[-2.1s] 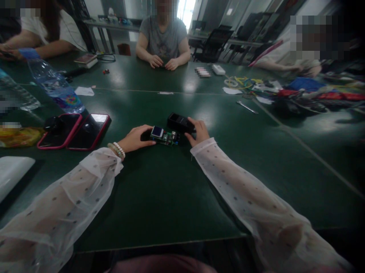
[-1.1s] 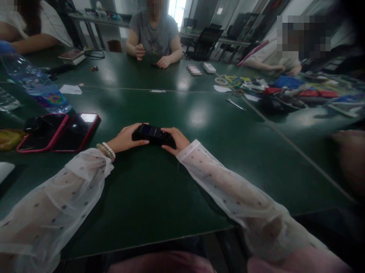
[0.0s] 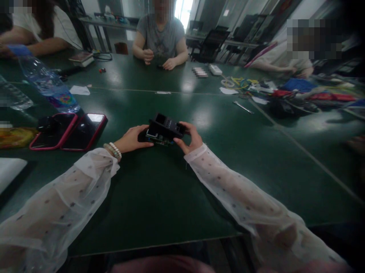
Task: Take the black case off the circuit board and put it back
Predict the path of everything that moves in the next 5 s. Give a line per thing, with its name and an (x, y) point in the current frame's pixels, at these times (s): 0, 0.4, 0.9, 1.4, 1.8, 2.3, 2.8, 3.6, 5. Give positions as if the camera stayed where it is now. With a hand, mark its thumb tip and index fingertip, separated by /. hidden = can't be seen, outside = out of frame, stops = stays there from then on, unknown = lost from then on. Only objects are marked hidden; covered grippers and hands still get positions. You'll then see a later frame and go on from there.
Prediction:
black plastic case: (166, 127) (190, 117) (189, 122) (188, 121) (191, 119) (166, 128) (161, 136) (161, 137) (186, 122)
right hand: (175, 139)/(179, 123) (191, 127)/(199, 115) (190, 129)/(199, 116) (190, 131)/(197, 117) (191, 128)/(199, 116) (173, 141)/(180, 123) (169, 146)/(169, 130) (167, 148)/(170, 127) (187, 130)/(194, 120)

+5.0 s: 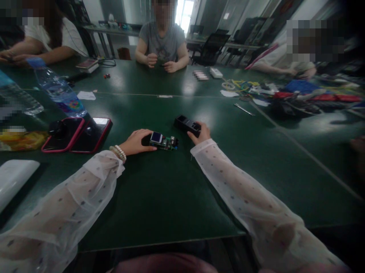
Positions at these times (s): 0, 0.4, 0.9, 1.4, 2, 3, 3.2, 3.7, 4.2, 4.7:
black plastic case: (188, 125) (187, 125) (181, 123) (164, 141) (164, 140) (164, 140) (164, 140) (190, 118) (189, 125) (188, 126)
right hand: (188, 133)/(195, 123) (187, 134)/(194, 122) (183, 135)/(189, 122) (170, 151)/(171, 135) (170, 152)/(171, 134) (170, 150)/(172, 132) (170, 150)/(171, 135) (190, 131)/(199, 117) (189, 133)/(197, 122) (189, 133)/(197, 123)

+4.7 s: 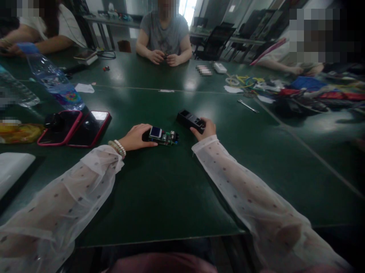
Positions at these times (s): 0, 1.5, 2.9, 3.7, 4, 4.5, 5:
black plastic case: (190, 121) (165, 135) (167, 138) stops
left hand: (158, 145)/(156, 131) (159, 145)/(156, 128) (157, 134)/(158, 133) stops
right hand: (191, 129)/(200, 118) (172, 146)/(173, 130) (176, 146)/(176, 131) (179, 139)/(177, 129) stops

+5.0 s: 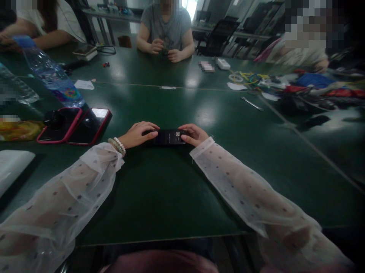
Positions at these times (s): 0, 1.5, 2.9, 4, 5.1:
black plastic case: (169, 137) (168, 136) (169, 131) (170, 132) (197, 117)
left hand: (159, 133)/(158, 135) (157, 129)/(160, 131) (155, 126)/(161, 124) (159, 141)/(156, 126) (159, 143)/(158, 129)
right hand: (181, 137)/(180, 129) (181, 135)/(179, 129) (176, 141)/(179, 128) (176, 142)/(177, 126) (199, 125)/(206, 114)

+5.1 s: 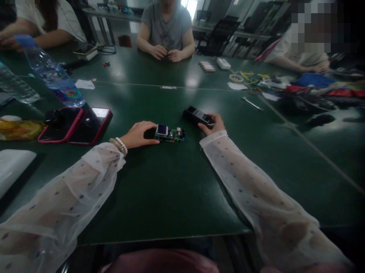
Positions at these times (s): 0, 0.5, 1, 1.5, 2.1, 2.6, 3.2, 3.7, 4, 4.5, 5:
black plastic case: (198, 117) (198, 117) (198, 117) (197, 113) (176, 126) (171, 133) (171, 133) (171, 133) (171, 133) (171, 133) (177, 124)
right hand: (199, 125)/(206, 114) (198, 126)/(206, 112) (198, 126)/(206, 114) (198, 123)/(206, 110) (181, 137)/(184, 120) (178, 143)/(178, 128) (177, 144)/(178, 127) (177, 143)/(178, 127) (177, 143)/(177, 127) (177, 143)/(177, 128) (182, 136)/(188, 120)

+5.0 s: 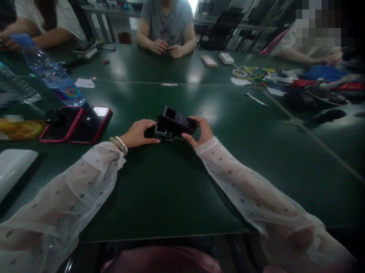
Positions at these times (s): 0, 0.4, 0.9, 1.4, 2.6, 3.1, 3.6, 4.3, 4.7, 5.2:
black plastic case: (177, 122) (199, 110) (193, 117) (193, 118) (171, 132) (171, 131) (171, 131) (171, 131) (172, 132) (176, 124)
right hand: (183, 134)/(189, 118) (199, 121)/(208, 107) (195, 128)/(203, 113) (194, 128)/(205, 111) (178, 142)/(178, 126) (177, 142)/(178, 125) (177, 142)/(178, 125) (177, 142)/(177, 125) (177, 143)/(178, 125) (182, 134)/(187, 120)

